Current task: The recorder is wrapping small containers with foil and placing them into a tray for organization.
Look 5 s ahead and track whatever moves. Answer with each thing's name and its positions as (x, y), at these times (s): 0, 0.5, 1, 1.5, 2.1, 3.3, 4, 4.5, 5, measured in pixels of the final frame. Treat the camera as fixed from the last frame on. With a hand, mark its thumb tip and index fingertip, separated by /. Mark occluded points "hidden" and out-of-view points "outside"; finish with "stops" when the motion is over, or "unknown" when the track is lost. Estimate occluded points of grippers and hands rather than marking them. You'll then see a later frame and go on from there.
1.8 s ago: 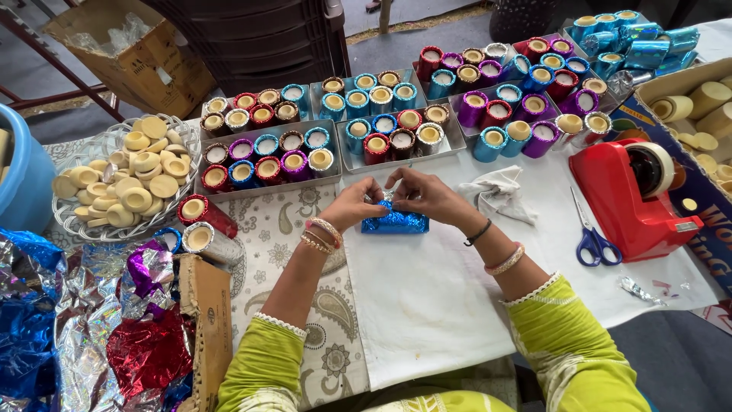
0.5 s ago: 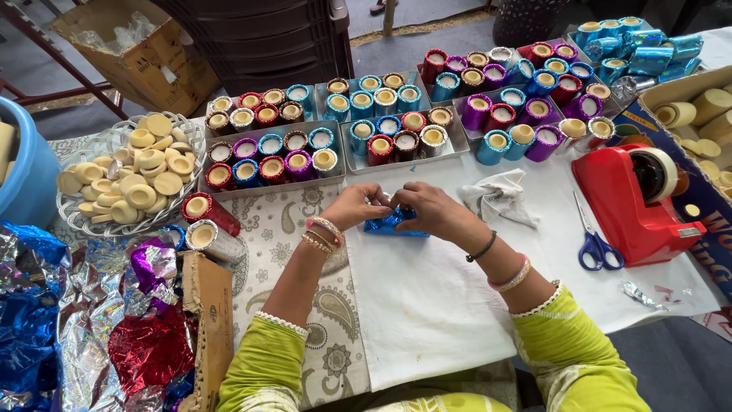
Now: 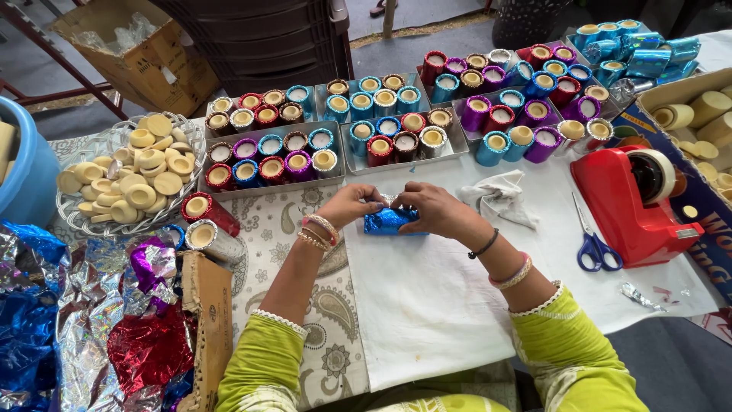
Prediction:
left hand: (381, 209)/(384, 207) (374, 208)/(383, 207) (392, 222)/(389, 207) (390, 232)/(384, 212) (393, 230)/(383, 211) (392, 222)/(381, 209) stops
right hand: (401, 234)/(394, 207) (401, 234)/(394, 207) (400, 233)/(397, 205) (402, 186)/(400, 181) (397, 199)/(398, 197) (402, 205)/(399, 201) (407, 219)/(399, 210) (414, 223)/(403, 216) (419, 250)/(416, 246)

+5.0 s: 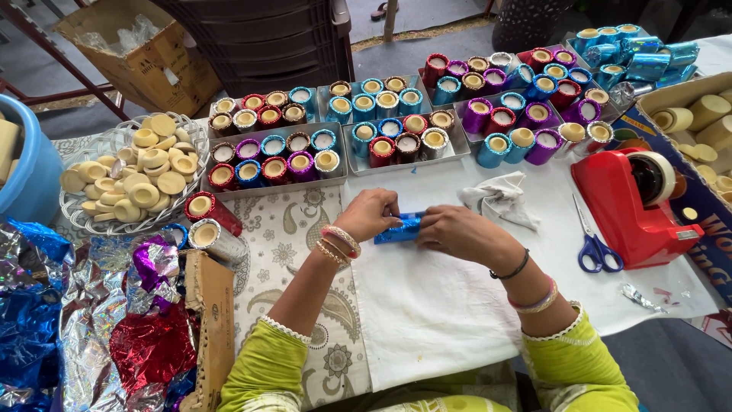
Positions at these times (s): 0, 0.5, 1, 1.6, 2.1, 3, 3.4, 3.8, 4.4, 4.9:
left hand: (400, 225)/(392, 216) (402, 226)/(394, 217) (402, 229)/(409, 215) (405, 231)/(412, 222) (405, 227)/(407, 208) (403, 226)/(398, 216) (403, 223)/(393, 215) (392, 228)/(391, 219) (405, 231)/(405, 217) (405, 226)/(413, 205)
right hand: (423, 250)/(420, 246) (422, 228)/(412, 209) (426, 223)/(418, 221) (438, 222)/(433, 206) (443, 203)/(440, 198) (421, 229)/(411, 221) (422, 230)/(417, 224) (422, 236)/(415, 224) (423, 230)/(417, 221) (425, 218)/(422, 211)

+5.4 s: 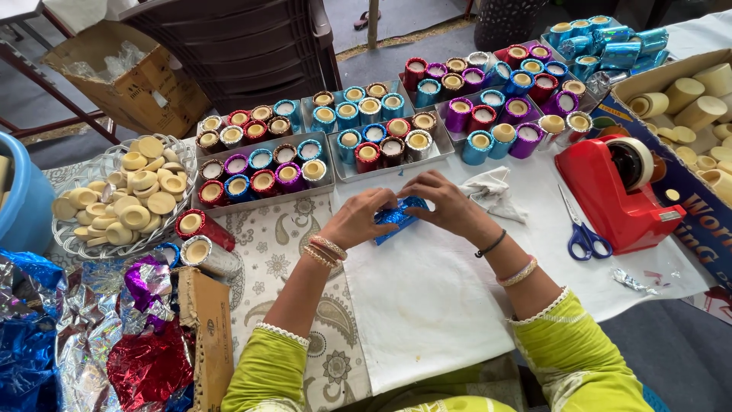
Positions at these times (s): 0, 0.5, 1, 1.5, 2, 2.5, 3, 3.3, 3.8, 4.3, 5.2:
right hand: (406, 214)/(400, 197) (405, 206)/(407, 199) (408, 199)/(410, 201) (410, 197)/(412, 202) (421, 183)/(416, 185) (409, 205)/(412, 200) (411, 194)/(412, 202) (413, 192)/(413, 197) (449, 167)/(444, 167) (412, 190)/(414, 191) (420, 186)/(420, 188)

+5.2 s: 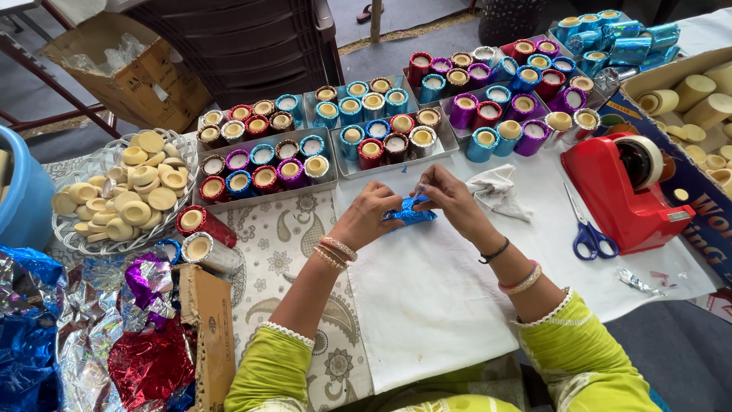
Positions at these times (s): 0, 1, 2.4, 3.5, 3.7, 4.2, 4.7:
blue foil-wrapped container: (408, 213) (409, 211) (408, 213) (400, 179) (405, 181) (404, 197) (399, 203)
left hand: (402, 228)/(398, 209) (401, 224)/(402, 210) (404, 225)/(407, 197) (406, 198)/(384, 162) (414, 205)/(389, 163) (398, 206)/(397, 172) (392, 195)/(393, 184)
right hand: (423, 184)/(423, 185) (428, 185)/(431, 188) (412, 211)/(415, 200) (430, 177)/(429, 170) (408, 198)/(410, 172) (411, 210)/(410, 175) (412, 209)/(406, 179)

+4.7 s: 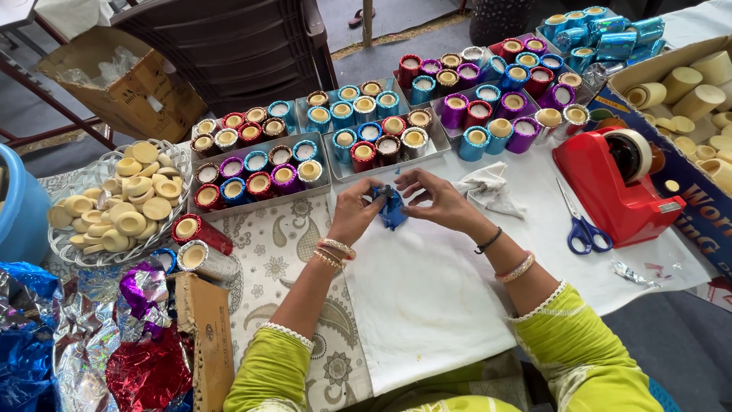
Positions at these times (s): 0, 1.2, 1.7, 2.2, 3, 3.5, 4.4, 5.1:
right hand: (403, 212)/(397, 182) (401, 197)/(405, 178) (413, 190)/(413, 175) (405, 199)/(404, 178) (395, 203)/(392, 190) (395, 200)/(392, 195) (393, 209)/(392, 197) (402, 216)/(394, 197)

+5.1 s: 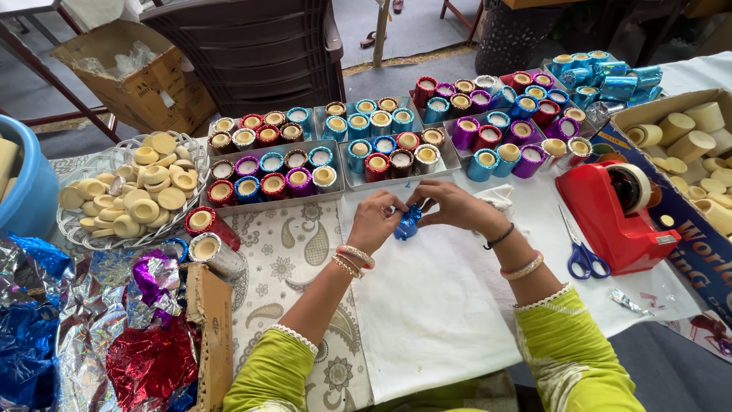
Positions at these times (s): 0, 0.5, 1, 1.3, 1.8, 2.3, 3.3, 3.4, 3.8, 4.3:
right hand: (415, 226)/(408, 208) (419, 217)/(406, 193) (414, 213)/(407, 196) (409, 214)/(401, 198) (406, 213)/(400, 199) (407, 209)/(405, 202) stops

